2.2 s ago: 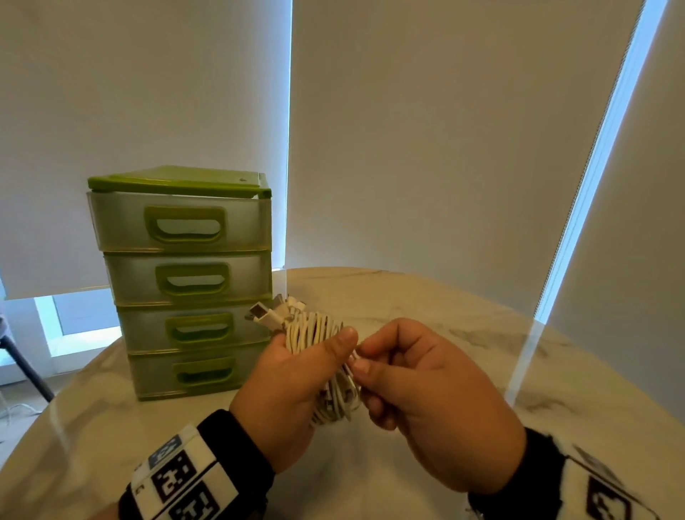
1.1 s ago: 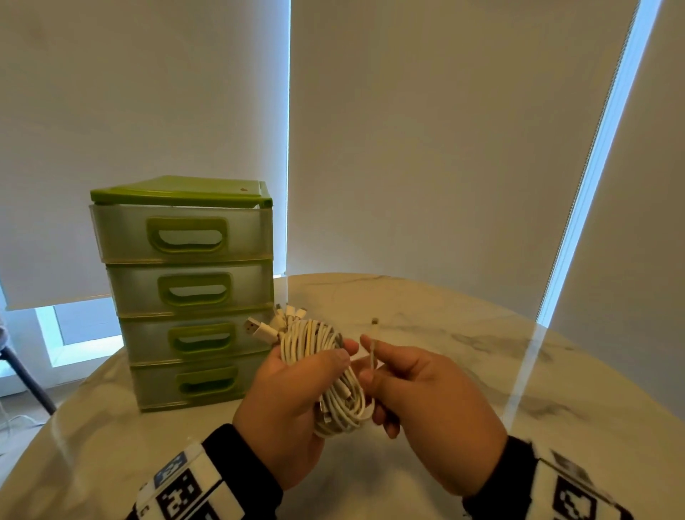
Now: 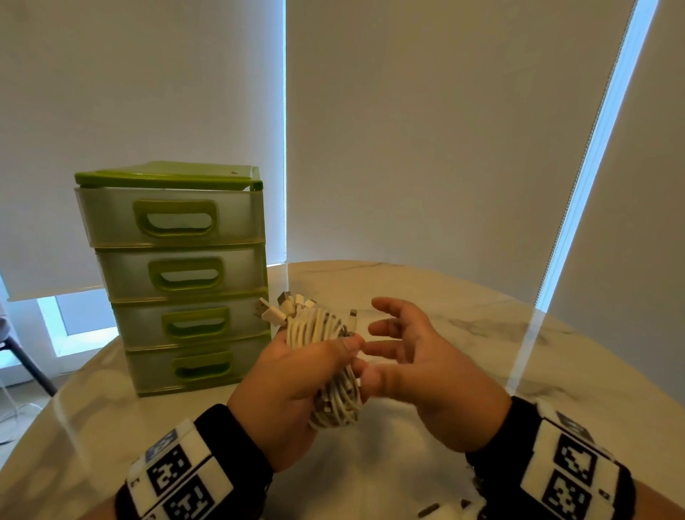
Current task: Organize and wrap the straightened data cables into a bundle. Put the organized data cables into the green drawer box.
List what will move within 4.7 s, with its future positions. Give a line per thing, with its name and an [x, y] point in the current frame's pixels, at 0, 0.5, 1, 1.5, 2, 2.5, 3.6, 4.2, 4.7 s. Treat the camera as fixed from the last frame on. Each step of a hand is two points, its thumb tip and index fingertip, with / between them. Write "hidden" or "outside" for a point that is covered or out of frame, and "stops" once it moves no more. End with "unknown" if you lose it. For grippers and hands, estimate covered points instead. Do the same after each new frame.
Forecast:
bundle of white data cables: [324, 362] [353, 384] [356, 403] [359, 407] [349, 398] [368, 358] [115, 376] [154, 278] [162, 274]
translucent drawer with green handle: [201, 366] [201, 366] [201, 366] [201, 366] [201, 366] [201, 366] [201, 366] [186, 355] [166, 383]
left hand: [358, 351]/[359, 332] [365, 353]/[393, 349] [393, 404]/[398, 368] [397, 424]/[405, 386] [377, 427]/[335, 354] [388, 383]/[396, 317] [97, 423]/[152, 347] [112, 307]/[202, 241] [119, 306]/[196, 240]
right hand: [348, 397]/[367, 298] [324, 415]/[338, 336] [327, 450]/[339, 313] [337, 408]/[326, 369] [323, 386]/[332, 340] [350, 346]/[354, 325] [266, 372]/[256, 386] [220, 338]/[188, 360] [199, 372]/[168, 413]

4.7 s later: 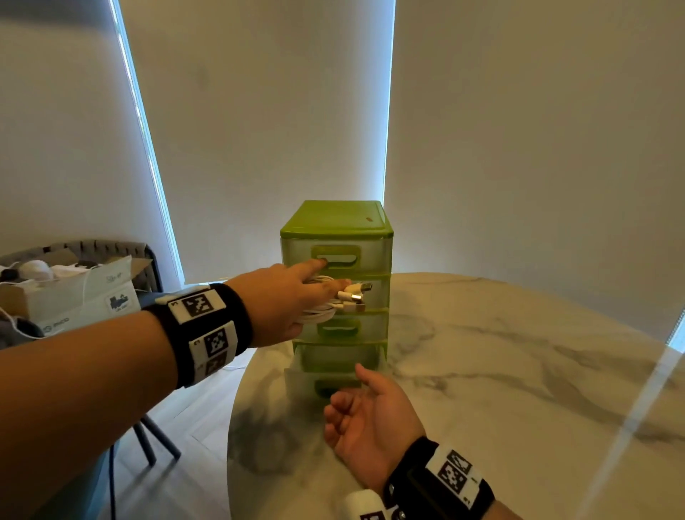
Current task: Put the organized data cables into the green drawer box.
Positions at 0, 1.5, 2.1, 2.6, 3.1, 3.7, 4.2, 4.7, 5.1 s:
bundle of white data cables: [326, 299] [350, 394] [345, 333] [351, 388] [355, 371] [346, 394] stops
translucent drawer with green handle: [337, 375] [351, 410] [349, 420] stops
left hand: [302, 318]/[348, 276] [353, 426]/[369, 390] [346, 370]/[357, 342] [355, 410]/[351, 383] [356, 388]/[352, 356] [326, 419]/[366, 379] [336, 420]/[362, 368] [346, 418]/[364, 364] [340, 419]/[365, 367]
right hand: [351, 369]/[334, 393] [370, 335]/[376, 319] [369, 337]/[375, 320] [370, 336]/[376, 319] [370, 334]/[377, 317] [371, 335]/[377, 318] [364, 352]/[375, 323] stops

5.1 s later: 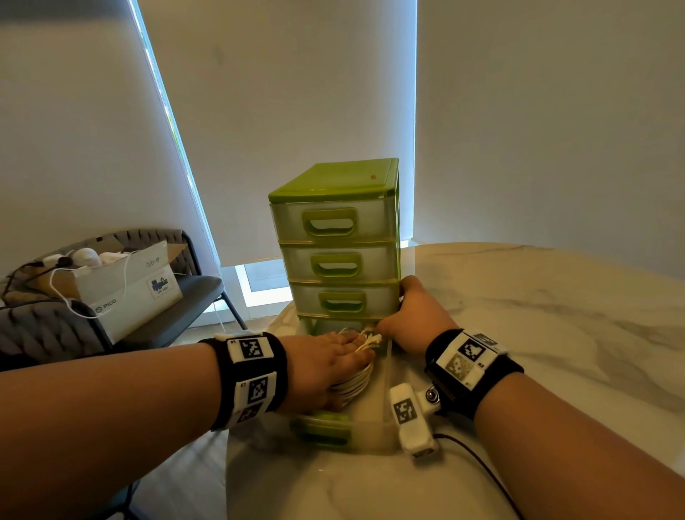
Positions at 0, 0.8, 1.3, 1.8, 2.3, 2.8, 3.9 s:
bundle of white data cables: [353, 372] [354, 369] [357, 351] [339, 338] [339, 338] [339, 338] hidden
translucent drawer with green handle: [345, 407] [345, 407] [345, 407] [345, 407] [345, 407] [329, 359] [343, 323]
left hand: [346, 398]/[376, 344] [345, 399]/[375, 343] [359, 369]/[358, 327] [358, 358]/[331, 292] [299, 416]/[311, 320] [298, 388]/[319, 299] [335, 335]/[329, 311]
right hand: [377, 325]/[391, 295] [359, 331]/[379, 290] [369, 299]/[378, 284] [370, 297]/[377, 284] [372, 298]/[378, 285] [380, 384]/[386, 288] [387, 305]/[399, 290]

